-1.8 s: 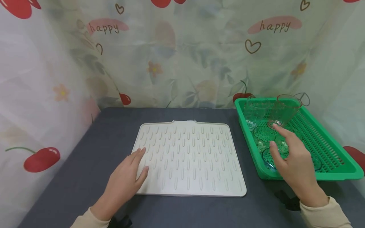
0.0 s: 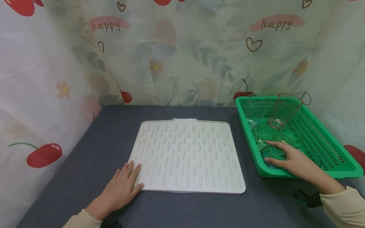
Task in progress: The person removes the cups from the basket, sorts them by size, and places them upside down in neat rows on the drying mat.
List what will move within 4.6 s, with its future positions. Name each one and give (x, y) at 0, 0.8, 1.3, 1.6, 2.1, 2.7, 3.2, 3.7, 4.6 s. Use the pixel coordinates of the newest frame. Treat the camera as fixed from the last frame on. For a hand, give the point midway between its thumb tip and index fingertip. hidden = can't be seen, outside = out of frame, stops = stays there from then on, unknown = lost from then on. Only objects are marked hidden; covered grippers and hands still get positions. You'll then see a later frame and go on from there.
blue glass cup: (273, 158) (273, 158) (273, 157) (274, 156) (283, 147) (267, 131) (233, 144) (210, 160) (204, 163)
right hand: (261, 148) (262, 154) (264, 154) (266, 152) (277, 139) (263, 126) (228, 138) (207, 153) (201, 160)

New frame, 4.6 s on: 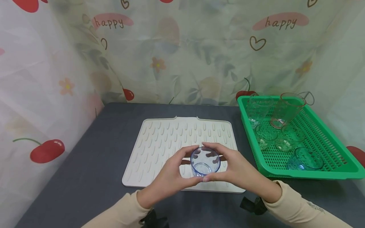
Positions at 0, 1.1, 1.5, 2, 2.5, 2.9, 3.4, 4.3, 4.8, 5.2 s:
blue glass cup: (205, 162) (201, 158) (199, 157) (203, 156) (202, 155) (194, 144) (184, 136) (169, 125) (165, 125) (161, 126)
left hand: (201, 160) (197, 156) (194, 154) (188, 154) (161, 150) (151, 157) (152, 164) unknown
right hand: (202, 159) (200, 162) (203, 162) (208, 155) (207, 146) (196, 136) (185, 129) (168, 118) (163, 118) (161, 118)

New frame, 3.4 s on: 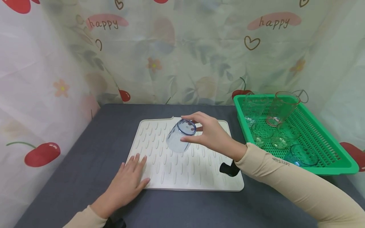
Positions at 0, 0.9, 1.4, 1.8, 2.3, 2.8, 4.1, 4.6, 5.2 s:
blue glass cup: (181, 136) (166, 125) (161, 126) (158, 127) stops
right hand: (182, 129) (165, 118) (160, 119) (157, 119) (155, 121) (154, 121) (156, 115) (160, 114) (195, 120)

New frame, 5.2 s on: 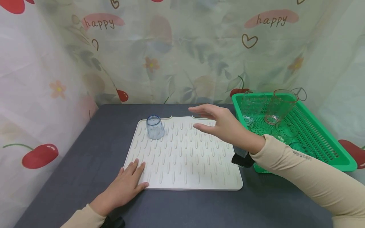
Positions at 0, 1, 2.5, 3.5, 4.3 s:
blue glass cup: (297, 155) (297, 155) (297, 155) (296, 151) (299, 137)
right hand: (192, 119) (266, 120) (287, 146) (289, 144) (299, 129)

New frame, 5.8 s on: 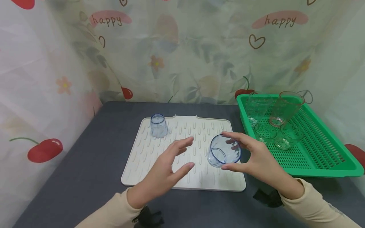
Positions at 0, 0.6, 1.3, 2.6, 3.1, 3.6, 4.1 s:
blue glass cup: (224, 151) (212, 165) (210, 166) (202, 163) (203, 163) (207, 163) (213, 156)
left hand: (193, 150) (204, 163) (205, 165) (196, 160) (193, 162) (189, 163) (164, 154)
right hand: (221, 148) (209, 163) (206, 165) (206, 166) (210, 165) (217, 156) (219, 149)

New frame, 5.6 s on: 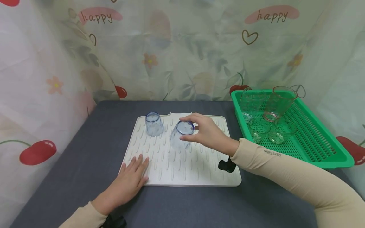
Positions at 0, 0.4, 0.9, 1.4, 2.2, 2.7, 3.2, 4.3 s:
blue glass cup: (182, 136) (179, 132) (177, 125) (174, 123) stops
right hand: (180, 129) (177, 126) (175, 119) (172, 116) stops

